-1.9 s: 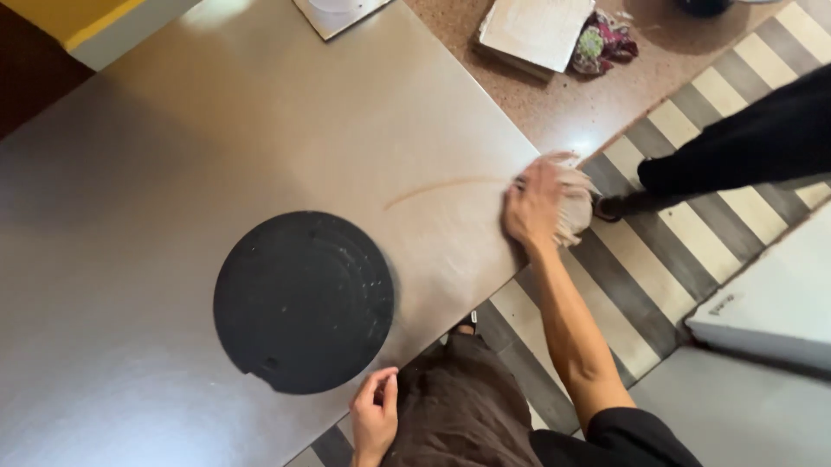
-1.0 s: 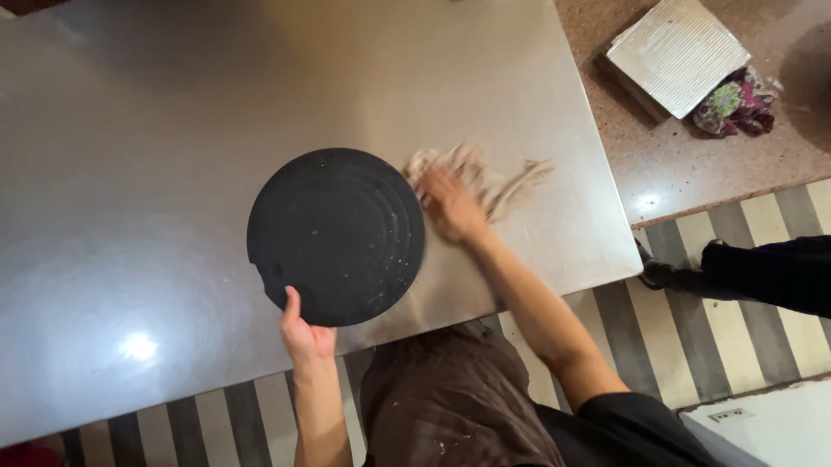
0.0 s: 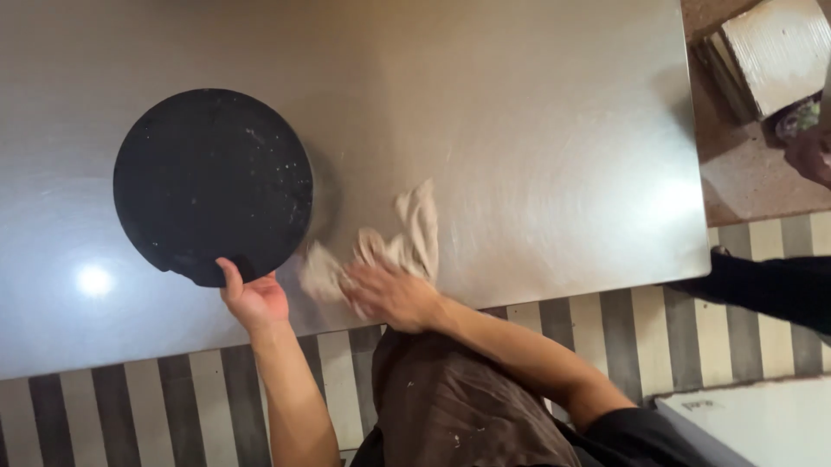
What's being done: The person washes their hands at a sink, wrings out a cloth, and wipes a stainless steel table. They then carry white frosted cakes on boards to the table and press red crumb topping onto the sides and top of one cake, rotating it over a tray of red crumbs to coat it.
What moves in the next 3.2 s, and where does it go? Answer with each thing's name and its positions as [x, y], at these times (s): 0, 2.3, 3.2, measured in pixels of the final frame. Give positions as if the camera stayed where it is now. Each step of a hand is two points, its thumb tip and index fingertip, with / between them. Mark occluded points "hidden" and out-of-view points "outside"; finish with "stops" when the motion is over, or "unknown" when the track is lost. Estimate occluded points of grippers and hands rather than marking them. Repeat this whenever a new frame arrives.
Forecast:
black round cake turntable: [213, 187] [631, 301] outside
beige wiping cloth: [383, 257] outside outside
left hand: [215, 262]/[225, 238] [596, 333]/[598, 318] outside
right hand: [366, 309]/[343, 283] [634, 464]/[610, 437] outside

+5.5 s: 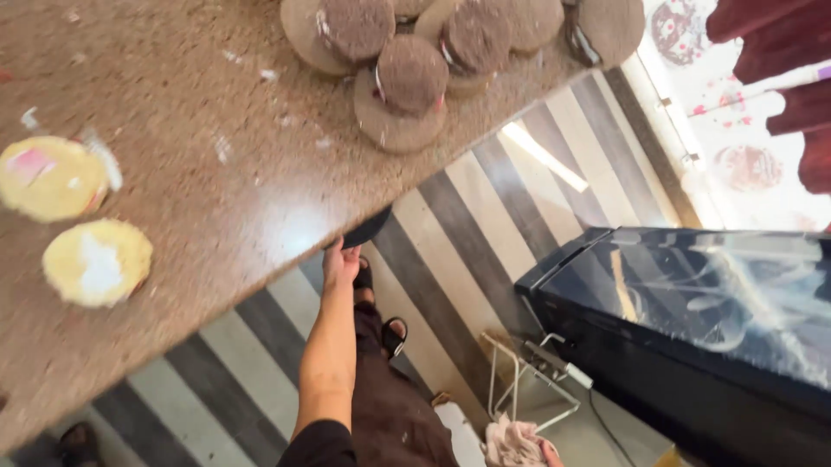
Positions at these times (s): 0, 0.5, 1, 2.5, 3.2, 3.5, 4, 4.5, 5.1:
beige wiping cloth: hidden hidden [522, 288] outside outside outside outside outside outside
left hand: [336, 231]/[340, 223] [363, 176]/[367, 175] [357, 223]/[349, 231] outside/[319, 466] outside outside outside outside outside

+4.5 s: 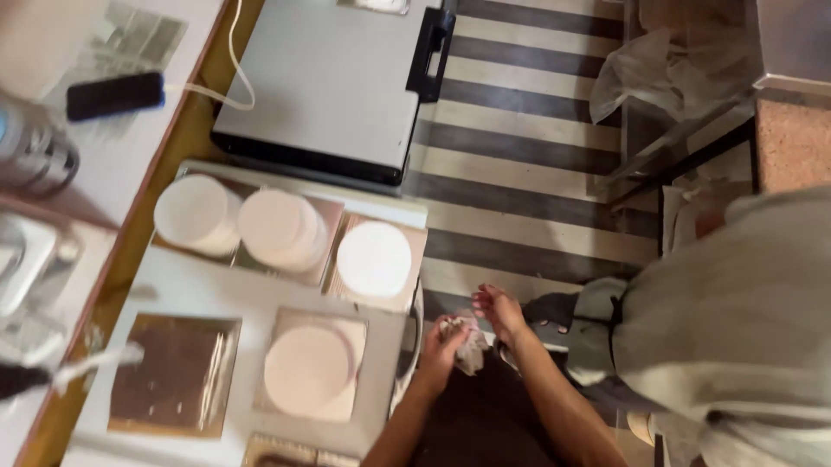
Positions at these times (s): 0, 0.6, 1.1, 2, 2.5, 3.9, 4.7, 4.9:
beige wiping cloth: [465, 344] [495, 154] [583, 17] outside outside hidden hidden hidden
left hand: [464, 328]/[464, 323] [498, 152]/[489, 143] [575, 37]/[578, 11] outside outside outside outside [557, 12]/[551, 17]
right hand: [488, 285]/[478, 286] [524, 152]/[524, 162] [586, 4]/[583, 4] outside outside outside outside outside

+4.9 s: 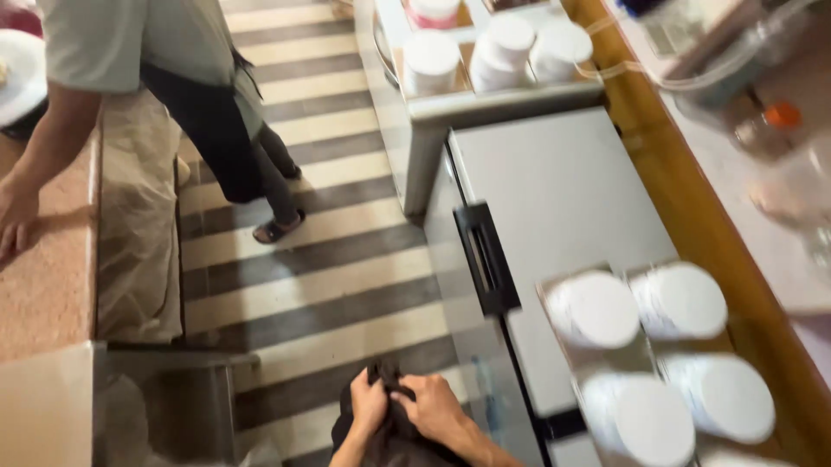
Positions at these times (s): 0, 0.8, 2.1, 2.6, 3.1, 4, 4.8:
white frosted cake on square board: [430, 62] [430, 62] [419, 66] [412, 78] [334, 145] outside outside
two-tier white frosted cake on square board: [503, 54] [503, 54] [496, 70] [496, 74] [451, 86] [21, 430] outside
left hand: [386, 362]/[391, 357] [369, 150]/[359, 143] [391, 104]/[389, 96] [383, 112]/[387, 112] [314, 189]/[316, 185] outside outside
right hand: [394, 396]/[396, 383] [516, 130]/[523, 124] [521, 94]/[522, 104] [519, 97]/[519, 94] [481, 89]/[474, 91] [63, 366]/[58, 374] outside

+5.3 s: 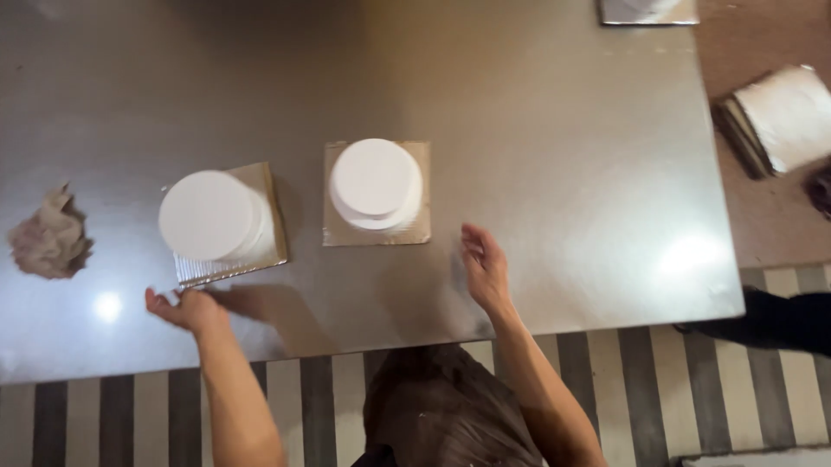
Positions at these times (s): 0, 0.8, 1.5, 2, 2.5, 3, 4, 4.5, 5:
left hand: [186, 285]/[146, 286] outside outside outside outside outside outside outside outside
right hand: [467, 250]/[465, 228] outside outside outside outside outside outside outside unknown

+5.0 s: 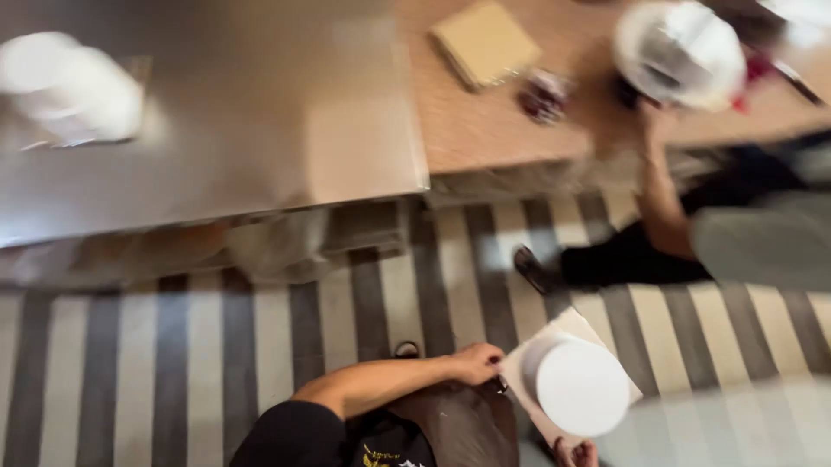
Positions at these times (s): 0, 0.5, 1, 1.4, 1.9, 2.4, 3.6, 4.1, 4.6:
white frosted cake on square board: [576, 384] [326, 166] [189, 70] [131, 49] [107, 48] [161, 60] hidden hidden hidden
left hand: [503, 371]/[504, 368] [300, 232]/[299, 231] [122, 170]/[76, 166] [50, 145]/outside outside [217, 248]/[218, 229] unknown

